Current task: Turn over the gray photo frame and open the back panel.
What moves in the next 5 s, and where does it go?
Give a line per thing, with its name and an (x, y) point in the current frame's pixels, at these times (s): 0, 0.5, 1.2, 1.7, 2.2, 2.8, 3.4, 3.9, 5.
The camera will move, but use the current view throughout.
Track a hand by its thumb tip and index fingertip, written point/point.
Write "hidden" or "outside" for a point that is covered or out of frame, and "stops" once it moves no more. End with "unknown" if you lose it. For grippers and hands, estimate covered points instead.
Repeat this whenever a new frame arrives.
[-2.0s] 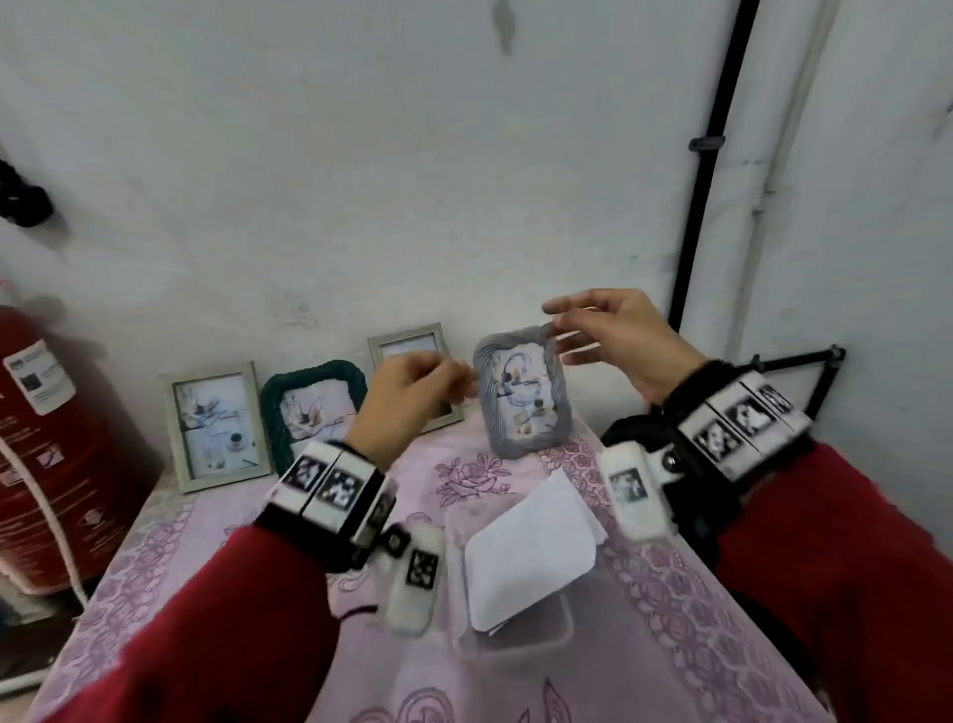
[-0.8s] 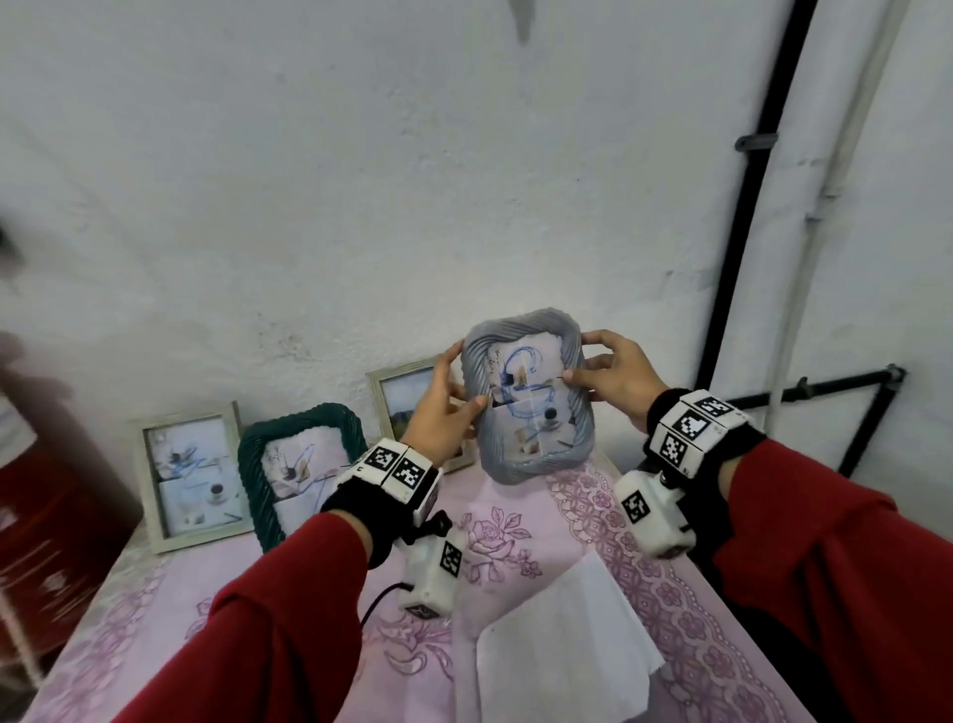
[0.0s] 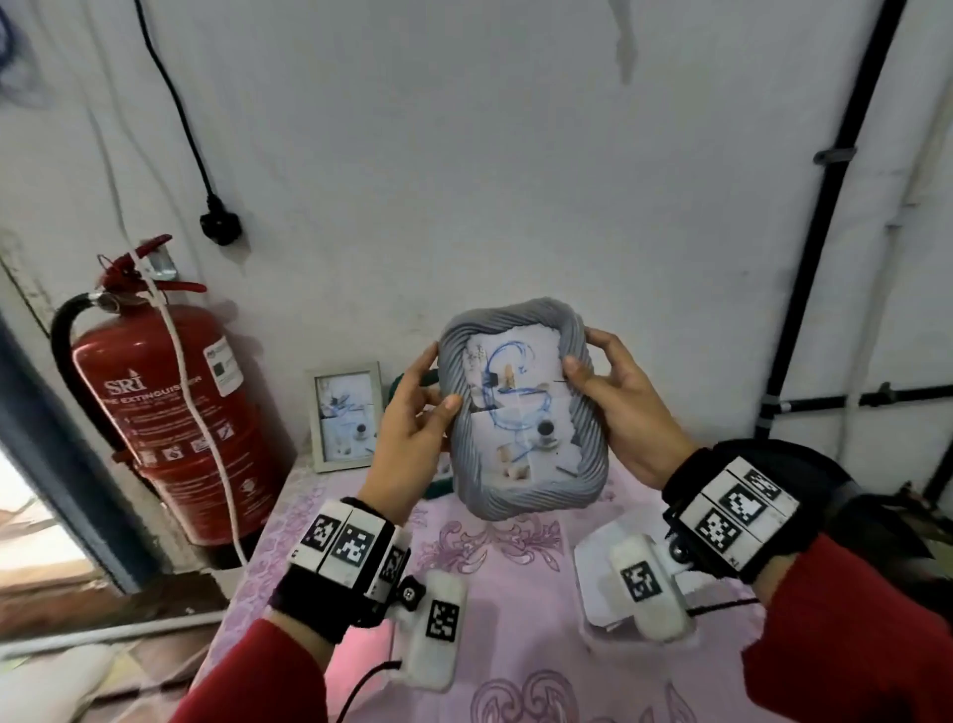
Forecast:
gray woven photo frame: (523, 408) (486, 503) (466, 551) (472, 594) (501, 616) (511, 634) (507, 639) (509, 637) (505, 650)
brown back panel with stand: hidden hidden (482, 553) (473, 592) (500, 615) (510, 633) (506, 637) (508, 635) (502, 647)
photo print with white back: (521, 407) (485, 499) hidden hidden hidden hidden hidden hidden hidden
left hand: (451, 395)/(439, 343) (473, 505)/(444, 445) (439, 544)/(433, 503) (418, 583)/(434, 554) (472, 628)/(446, 578) (478, 666)/(459, 615) (474, 708)/(453, 636) (457, 706)/(446, 631) (453, 565)/(434, 572)
right hand: (565, 360)/(565, 333) (519, 455)/(520, 428) (490, 540)/(490, 491) (490, 591)/(509, 538) (523, 619)/(535, 559) (560, 650)/(551, 596) (559, 691)/(554, 621) (572, 684)/(561, 617) (522, 544)/(524, 548)

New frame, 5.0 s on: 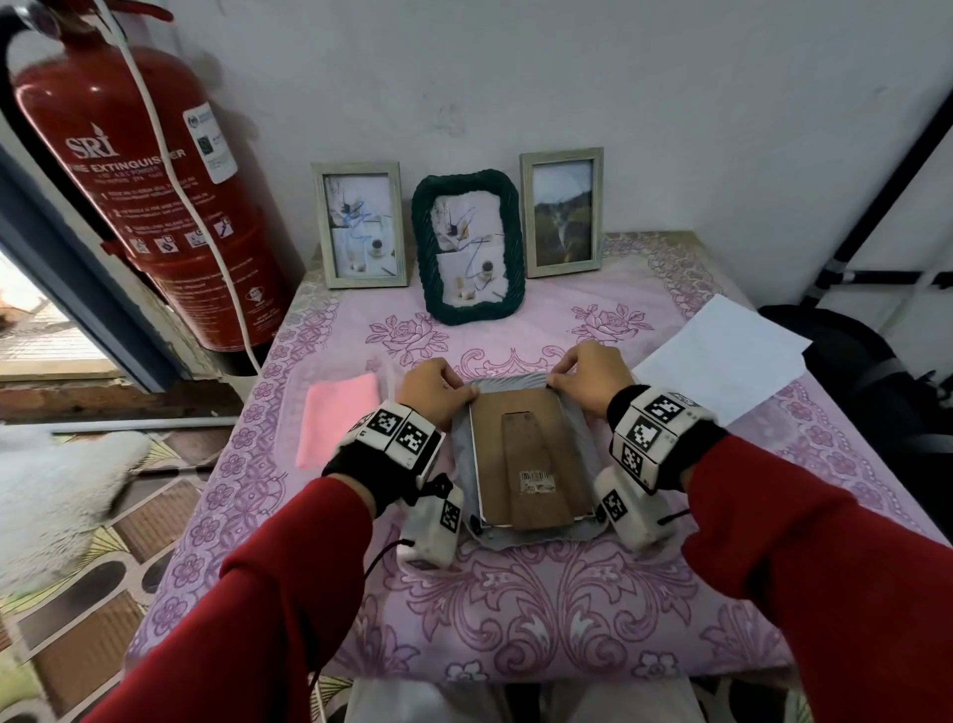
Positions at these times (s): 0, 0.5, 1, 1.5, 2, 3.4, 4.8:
brown back panel with stand: (529, 458) (529, 458) (529, 458) (529, 458) (519, 466) (517, 457) (385, 501)
left hand: (478, 387)/(459, 390) (469, 391)/(452, 393) (459, 398)/(452, 396) (451, 410)/(447, 395) (524, 476)/(479, 458) (488, 441)/(470, 409) (335, 489)/(334, 454)
right hand: (552, 375)/(553, 379) (536, 388)/(546, 384) (551, 393)/(550, 386) (559, 396)/(556, 385) (565, 455)/(559, 423) (569, 455)/(559, 428) (558, 456)/(557, 429)

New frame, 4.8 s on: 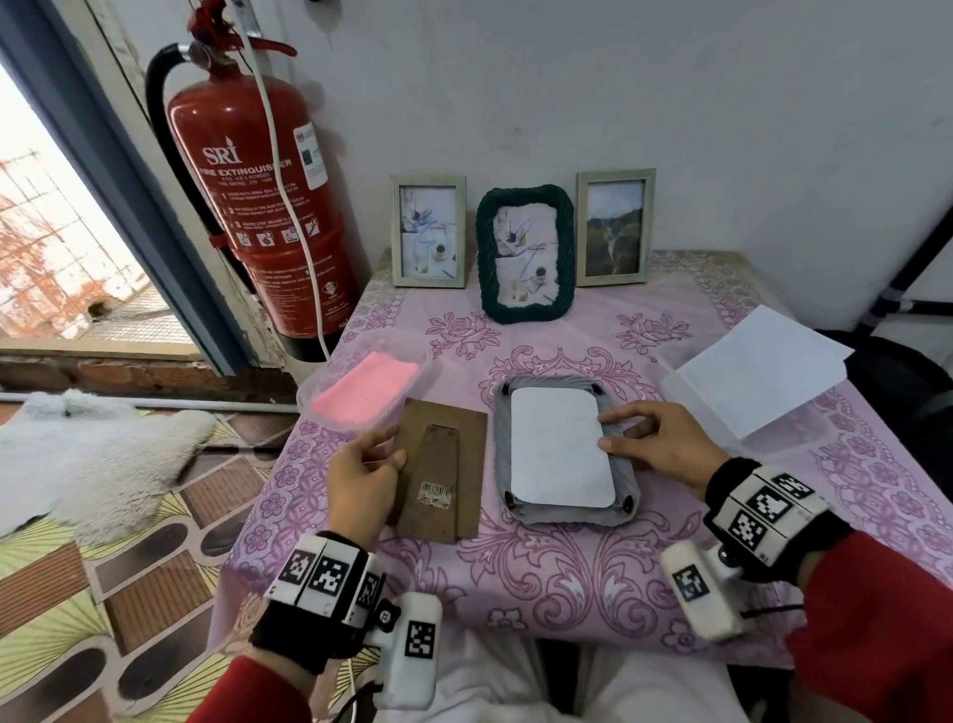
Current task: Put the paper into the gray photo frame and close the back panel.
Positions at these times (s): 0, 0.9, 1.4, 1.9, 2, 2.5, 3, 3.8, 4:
clear tub with pink cloth: (365, 386) (366, 385) (387, 350) stops
left hand: (397, 452)/(397, 423) (373, 419)/(311, 377) (421, 364)/(318, 350) (438, 371)/(382, 343) (483, 462)/(462, 406) (459, 505)/(449, 416) (527, 436)/(518, 402) (523, 416)/(510, 389) (529, 427)/(511, 403)

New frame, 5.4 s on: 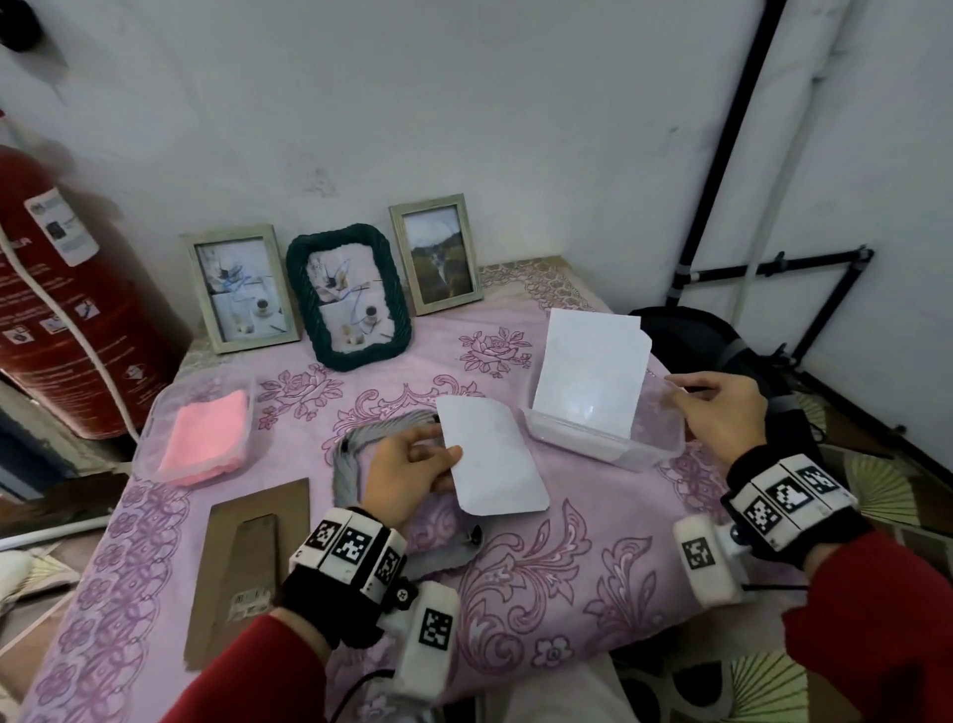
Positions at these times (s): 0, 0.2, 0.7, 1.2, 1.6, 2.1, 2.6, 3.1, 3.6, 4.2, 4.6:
photo print with white back: (493, 455) (530, 454) (568, 468) (575, 479) (532, 420) stops
white rounded paper sheet: (593, 374) (599, 384) (594, 392) (593, 393) (592, 393) (594, 391) (600, 385) (546, 324) (418, 426) (414, 481) (420, 490)
left hand: (456, 449)/(450, 429) (494, 453)/(491, 435) (534, 464)/(523, 439) (546, 477)/(525, 440) (537, 437)/(527, 419) (547, 380)/(538, 362) (560, 392)/(546, 364) (507, 352)/(491, 305) (375, 419)/(356, 353) (375, 481)/(362, 419) (385, 485)/(364, 429)
right hand: (663, 388)/(666, 377) (668, 384)/(669, 372) (651, 370)/(651, 359) (647, 370)/(646, 361) (642, 362)/(645, 354) (609, 364)/(624, 357) (626, 343)/(631, 335) (579, 276)/(586, 250) (441, 390)/(434, 341) (432, 459)/(421, 402) (436, 470)/(425, 414)

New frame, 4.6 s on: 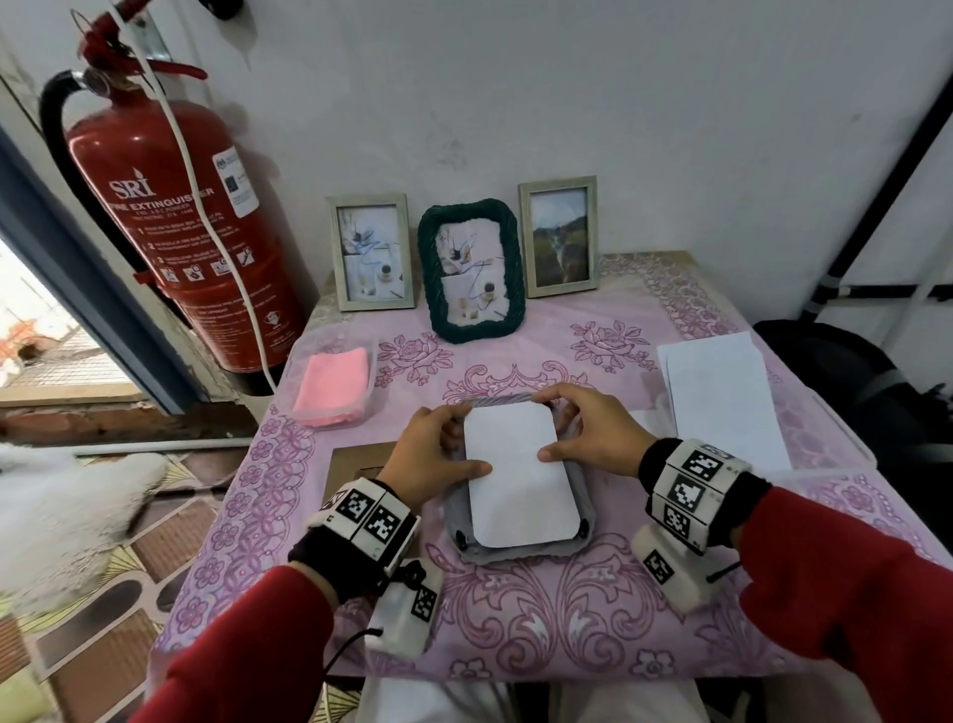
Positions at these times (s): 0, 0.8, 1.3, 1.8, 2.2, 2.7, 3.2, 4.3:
brown back panel with stand: (357, 465) (357, 465) (357, 465) (371, 516) (369, 516) (376, 511) (375, 461) (518, 471)
white rounded paper sheet: (520, 474) (518, 479) (518, 480) (497, 504) stops
left hand: (488, 463)/(472, 404) (481, 459)/(465, 413) (479, 456)/(467, 414) (378, 493)/(334, 458) (382, 497)/(325, 469) (386, 491)/(335, 458) (345, 414)/(344, 386) (477, 440)/(467, 422)
right hand: (540, 457)/(534, 399) (541, 453)/(542, 412) (544, 454)/(543, 414) (545, 453)/(542, 415) (544, 453)/(537, 417) (544, 453)/(538, 418) (544, 449)/(536, 418) (555, 424)/(544, 408)

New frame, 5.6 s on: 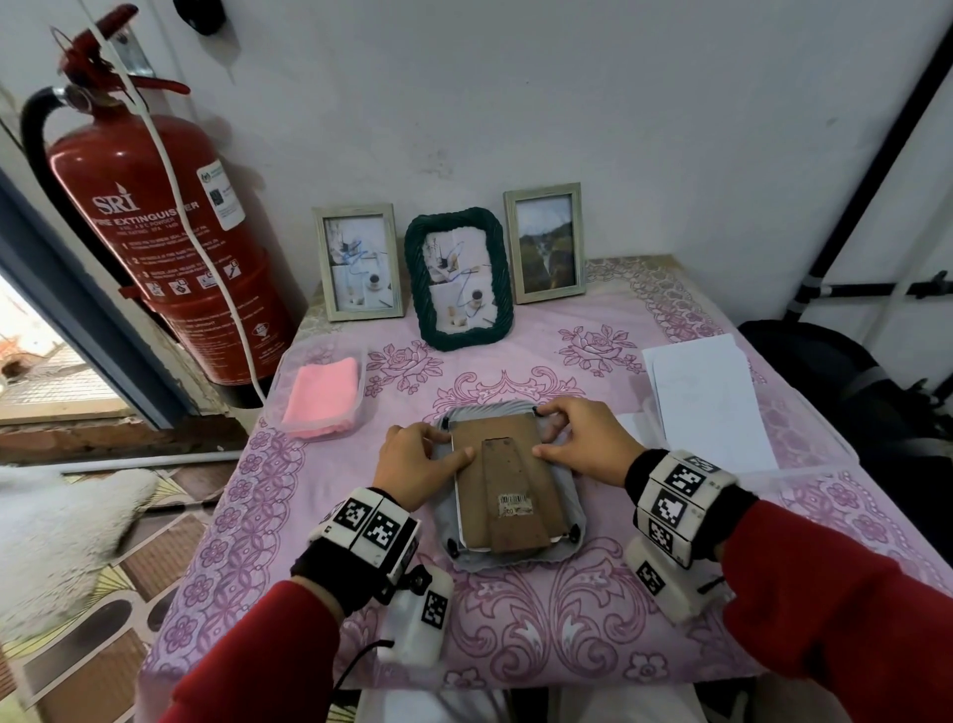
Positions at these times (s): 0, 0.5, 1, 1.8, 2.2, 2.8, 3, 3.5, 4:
left hand: (471, 448)/(445, 436) (470, 451)/(439, 425) (466, 452)/(439, 424) (467, 452)/(443, 418) (466, 451)/(443, 418) (465, 456)/(446, 423) (465, 456)/(450, 424) (466, 455)/(444, 415) (467, 453)/(455, 416)

